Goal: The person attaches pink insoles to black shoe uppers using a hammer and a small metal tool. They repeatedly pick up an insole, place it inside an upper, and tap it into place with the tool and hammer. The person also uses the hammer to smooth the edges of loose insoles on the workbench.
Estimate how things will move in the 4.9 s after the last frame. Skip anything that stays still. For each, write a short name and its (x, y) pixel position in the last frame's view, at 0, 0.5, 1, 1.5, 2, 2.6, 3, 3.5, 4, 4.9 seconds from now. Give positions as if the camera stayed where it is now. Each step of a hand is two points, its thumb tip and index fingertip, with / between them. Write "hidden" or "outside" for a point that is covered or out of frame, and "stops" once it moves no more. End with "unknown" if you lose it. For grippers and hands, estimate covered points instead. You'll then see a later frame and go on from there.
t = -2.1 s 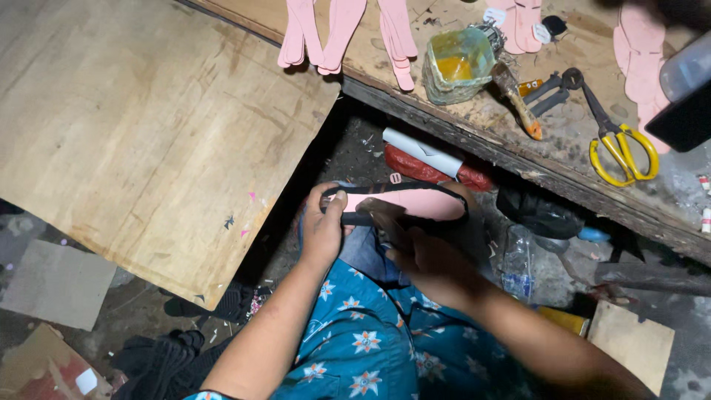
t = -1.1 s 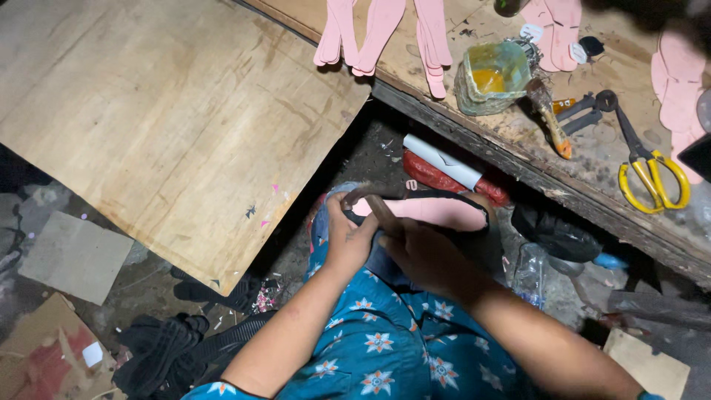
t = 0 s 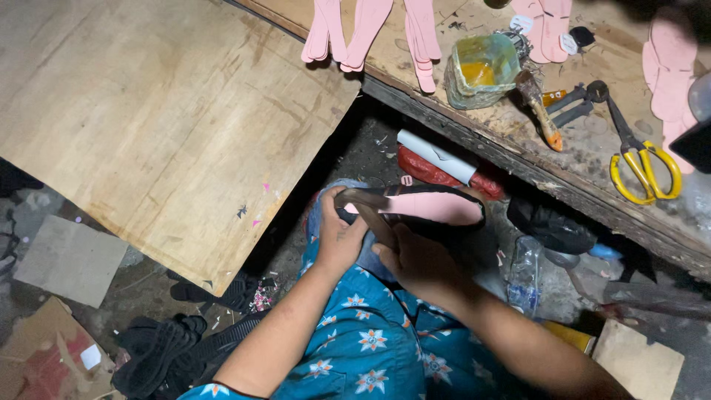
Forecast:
black shoe on wooden last with pink insole: (412, 207) (408, 208) (410, 211) (432, 216) (464, 235) outside outside outside hidden hidden
wooden-handled cobbler's hammer: (377, 222) (429, 208) (459, 242) (469, 326) (428, 307) (428, 307) (428, 307) (428, 307) (428, 307) (634, 162)
left hand: (373, 211)/(348, 188) (360, 202)/(348, 185) (368, 211)/(355, 187) (414, 246)/(409, 189) (451, 273)/(463, 245) (354, 189)/(340, 176) (367, 179)/(354, 171) (370, 170)/(363, 167) (348, 184)/(352, 178) (349, 184)/(350, 176)
right hand: (382, 245)/(394, 236) (432, 244)/(449, 244) (459, 291)/(465, 292) (504, 355)/(510, 349) (522, 297)/(503, 255) outside outside outside (583, 312)/(585, 295) (632, 188)/(660, 152)

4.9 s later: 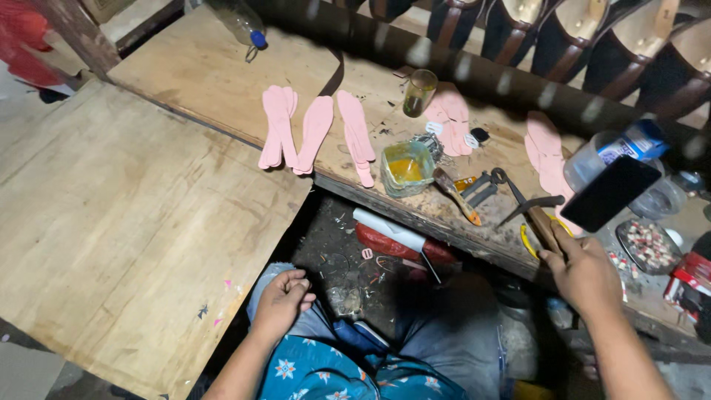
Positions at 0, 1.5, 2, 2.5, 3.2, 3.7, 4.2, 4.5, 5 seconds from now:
wooden-handled cobbler's hammer: (544, 228) (547, 248) stops
orange-handled glue brush: (457, 197) (457, 197) (457, 197) (457, 197) (474, 176) (420, 154) (450, 199) (392, 254) (397, 259)
stack of pink insoles: (279, 126) (288, 135) (371, 250) (304, 303) (319, 294) (321, 303) (325, 297) (343, 297) (334, 300)
left hand: (308, 274)/(309, 266) (276, 194)/(279, 187) (373, 315)/(367, 282) (326, 314)/(335, 310) (308, 304)/(338, 315) (324, 329)/(337, 318) (323, 328)/(319, 266) (340, 331)/(337, 266) (333, 334)/(333, 270)
right hand: (542, 254)/(554, 224) (506, 268)/(510, 252) (374, 300)/(370, 286) (440, 210)/(419, 215) (452, 173)/(452, 164) (410, 163)/(421, 150) (443, 201)/(433, 200) (387, 277)/(384, 252) (384, 275)/(377, 253)

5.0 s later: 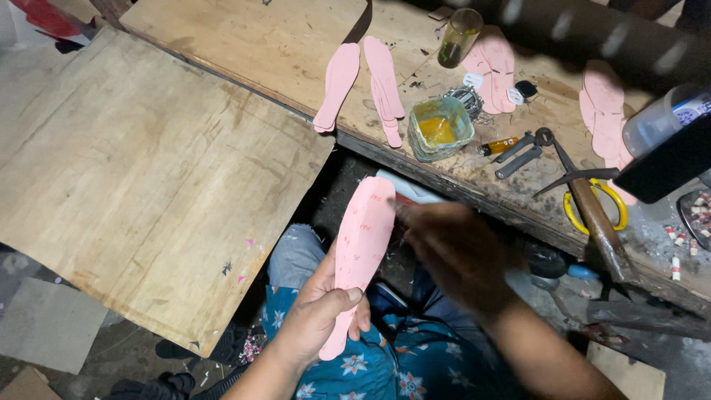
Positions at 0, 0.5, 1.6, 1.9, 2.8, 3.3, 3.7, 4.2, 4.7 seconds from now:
orange-handled glue brush: (428, 222) (431, 236) (440, 206) (425, 211) (420, 232) (379, 289) (380, 308) (392, 308) (404, 219)
stack of pink insoles: (358, 261) (355, 264) (360, 236) (361, 237) (338, 220) (333, 215) (306, 186) (309, 195) (357, 238)
left hand: (356, 296)/(357, 231) (352, 293)/(359, 238) (363, 282)/(372, 231) (362, 284)/(372, 235) (338, 255)/(348, 223) (329, 248)/(341, 221) (311, 218)/(316, 189) (316, 225)/(323, 197) (353, 268)/(364, 240)
right hand: (413, 239)/(406, 216) (418, 233)/(418, 225) (418, 223)/(416, 208) (404, 226)/(406, 210) (395, 252)/(389, 238) (371, 306)/(360, 290) (366, 322)/(356, 299) (369, 317)/(363, 298) (377, 229)/(372, 215)

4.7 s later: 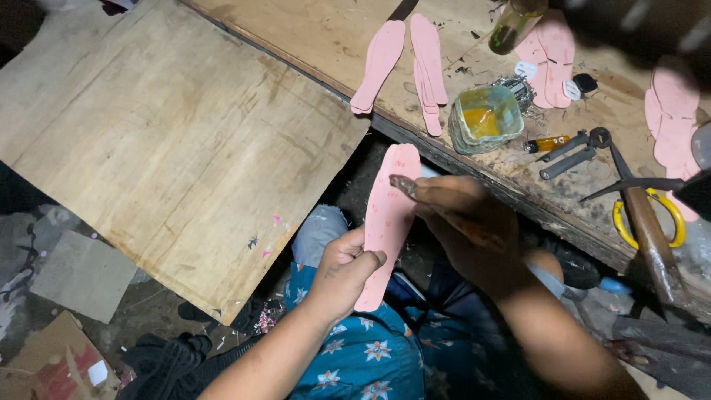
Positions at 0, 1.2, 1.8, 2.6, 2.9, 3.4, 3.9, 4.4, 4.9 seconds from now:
orange-handled glue brush: (444, 211) (521, 254) (497, 107) (441, 256) (496, 201) (441, 252) (497, 101) (484, 172) (437, 217)
stack of pink insoles: (388, 226) (301, 122) (337, 232) (386, 243) (382, 247) (373, 238) (355, 240) (369, 220) (380, 217)
left hand: (381, 256)/(395, 228) (316, 119)/(302, 112) (344, 243)/(351, 225) (388, 268)/(393, 213) (383, 271)/(389, 216) (373, 257)/(387, 222) (362, 252)/(373, 232) (380, 251)/(384, 215) (389, 252)/(398, 217)
right hand: (414, 219)/(411, 204) (497, 250)/(491, 242) (488, 114)/(497, 102) (423, 250)/(425, 236) (462, 198)/(456, 186) (425, 257)/(422, 246) (486, 115)/(497, 98) (472, 178)/(469, 174) (419, 232)/(411, 216)

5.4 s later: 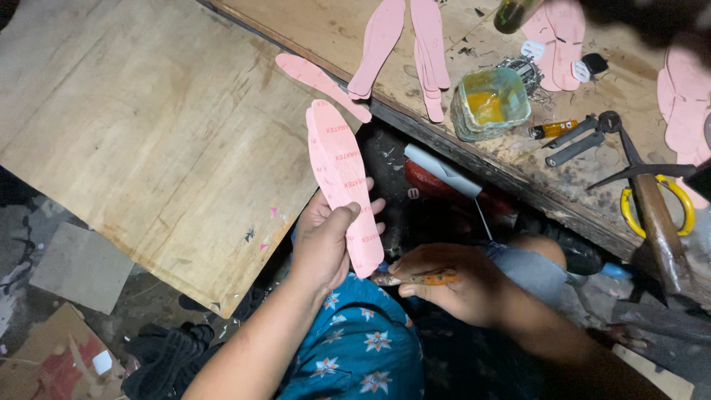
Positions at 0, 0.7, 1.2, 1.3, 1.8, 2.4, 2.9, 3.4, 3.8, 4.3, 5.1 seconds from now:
orange-handled glue brush: (417, 279) (416, 286) (424, 266) (433, 250) (437, 205) (423, 244) (432, 242) (405, 160) (374, 122) (445, 123) (531, 119)
stack of pink insoles: (343, 186) (334, 172) (342, 174) (357, 186) (354, 193) (337, 187) (329, 195) (287, 215) (298, 236) (302, 220) (343, 230)
single pink insole: hidden hidden hidden hidden hidden hidden (361, 201) (325, 138) (304, 101) stops
left hand: (355, 211)/(361, 182) (344, 197)/(352, 177) (350, 200)/(359, 181) (362, 216)/(374, 197) (365, 223)/(370, 201) (355, 208)/(348, 178) (352, 208)/(344, 181) (305, 225)/(302, 204) (311, 247)/(318, 232) (306, 228)/(322, 223) (345, 259)/(346, 203)
right hand: (406, 291)/(401, 276) (409, 294)/(400, 275) (413, 274)/(413, 259) (414, 254)/(415, 239) (425, 219)/(421, 213) (382, 263)/(387, 234) (407, 241)/(400, 238) (380, 173)/(373, 177) (348, 130)/(350, 132) (432, 118)/(426, 108) (526, 117)/(517, 113)

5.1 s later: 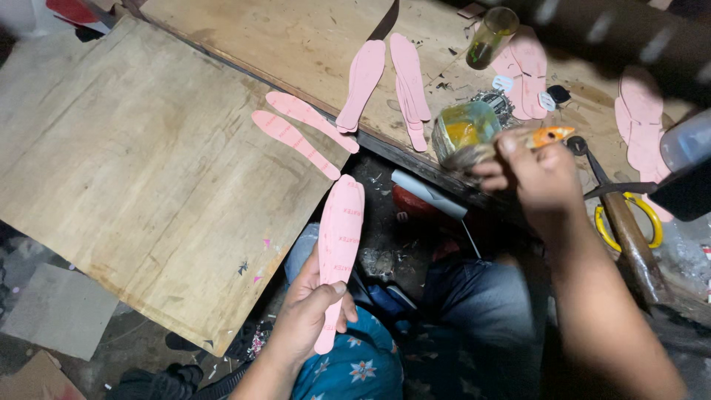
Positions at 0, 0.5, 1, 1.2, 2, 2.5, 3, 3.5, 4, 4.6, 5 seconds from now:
orange-handled glue brush: (507, 148) (427, 249) (428, 234) (490, 154) (486, 186) (433, 225) (403, 287) (426, 257) (423, 227) (408, 270) (410, 271)
stack of pink insoles: (338, 258) (367, 268) (358, 268) (356, 259) (363, 244) (372, 242) (335, 220) (328, 227) (352, 238) (333, 223) (308, 221)
left hand: (341, 287)/(340, 232) (364, 305)/(368, 238) (351, 303)/(360, 237) (348, 287)/(352, 239) (371, 279)/(374, 248) (376, 282)/(384, 264) (346, 250)/(348, 216) (343, 252)/(342, 222) (362, 271)/(367, 248) (347, 256)/(348, 229) (330, 244)/(317, 207)
right hand: (502, 146)/(493, 142) (424, 251)/(417, 237) (422, 243)/(418, 232) (474, 161)/(476, 149) (472, 192)/(469, 181) (417, 240)/(414, 228) (392, 303)/(385, 286) (413, 274)/(404, 259) (407, 244)/(398, 230) (397, 286)/(391, 272) (406, 281)/(402, 274)

